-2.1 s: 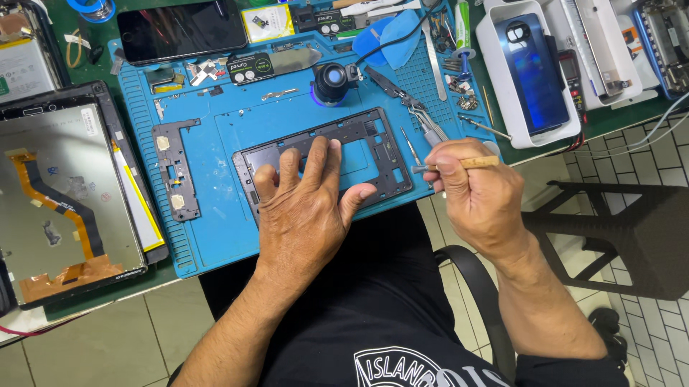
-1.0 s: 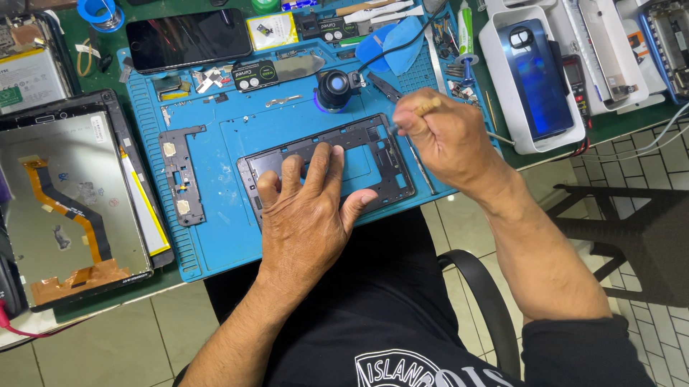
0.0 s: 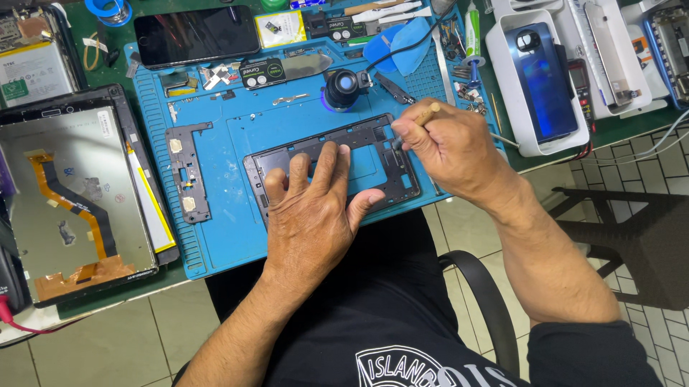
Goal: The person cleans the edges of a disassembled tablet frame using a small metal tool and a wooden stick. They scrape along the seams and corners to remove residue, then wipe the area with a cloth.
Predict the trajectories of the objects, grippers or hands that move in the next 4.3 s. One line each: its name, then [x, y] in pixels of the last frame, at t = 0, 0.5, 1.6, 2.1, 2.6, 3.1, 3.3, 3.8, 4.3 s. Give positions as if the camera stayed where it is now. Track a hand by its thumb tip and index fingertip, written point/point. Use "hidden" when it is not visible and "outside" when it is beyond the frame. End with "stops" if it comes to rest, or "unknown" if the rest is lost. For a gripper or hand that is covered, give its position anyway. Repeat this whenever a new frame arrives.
wooden-handled metal scraper: [416, 125] [426, 103] [411, 95] [407, 99] [411, 92] [409, 97] [416, 92] [396, 112] [399, 107]
right hand: [401, 123]/[409, 141] [407, 103]/[407, 112] [396, 86]/[399, 108] [381, 92]/[393, 104] [390, 84]/[403, 112] [388, 87]/[400, 114] [391, 85]/[407, 111] [379, 105]/[389, 141] [387, 99]/[383, 121]

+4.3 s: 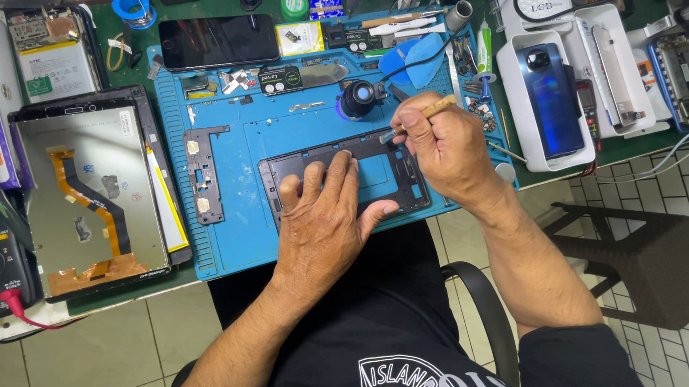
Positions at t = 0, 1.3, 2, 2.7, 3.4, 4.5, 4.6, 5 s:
wooden-handled metal scraper: [417, 119] [420, 112] [423, 145] [454, 182] [451, 188] [446, 199] [442, 200] [438, 209]
right hand: [407, 111]/[399, 131] [402, 105]/[410, 118] [412, 150]/[416, 150] [444, 182]/[443, 194] [437, 188]/[435, 200] [434, 206]/[428, 198] [430, 207]/[428, 197] [430, 214]/[429, 199]

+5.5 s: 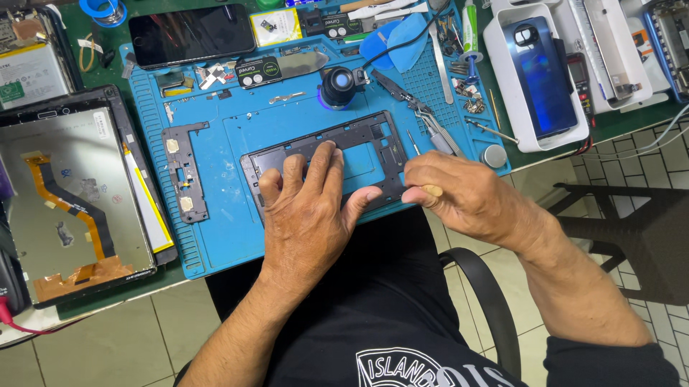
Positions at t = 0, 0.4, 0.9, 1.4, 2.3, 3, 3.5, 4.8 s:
wooden-handled metal scraper: [422, 190] [428, 192] [454, 177] [437, 185] [445, 151] [430, 76] [489, 92] [351, 149]
left hand: [382, 191]/[335, 157] [381, 191]/[334, 157] [380, 189]/[335, 157] [382, 190]/[336, 156] [381, 189]/[335, 156] [380, 190]/[333, 158] [360, 179]/[335, 153] [344, 156]/[334, 164]
right hand: [413, 198]/[411, 187] [418, 198]/[417, 185] [436, 184]/[431, 184] [419, 184]/[419, 192] [436, 143]/[423, 156] [415, 71]/[398, 91] [480, 77]/[457, 88] [401, 151]/[407, 141]

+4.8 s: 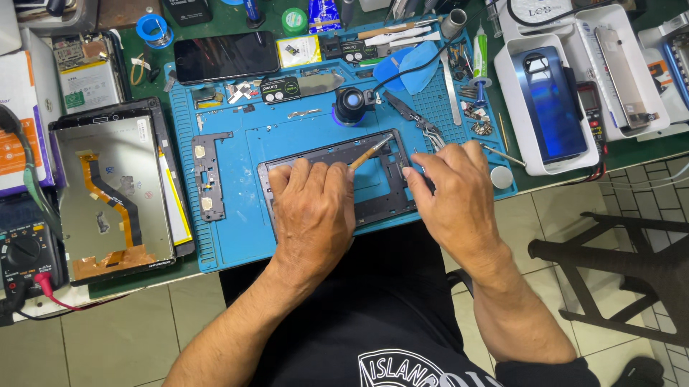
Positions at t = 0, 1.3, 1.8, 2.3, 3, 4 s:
wooden-handled metal scraper: [357, 162] [299, 176] [288, 184] [287, 189] [219, 203] [237, 204]
left hand: [350, 168]/[341, 176] [279, 201]/[280, 204] [268, 210]/[275, 213] [264, 214]/[273, 213] [207, 225]/[211, 233] [380, 242]/[339, 180]
right hand: [408, 168]/[414, 158] [403, 148]/[410, 146] [397, 145]/[405, 147] [426, 126]/[434, 139] [449, 162]/[443, 151] [441, 149]/[435, 130]

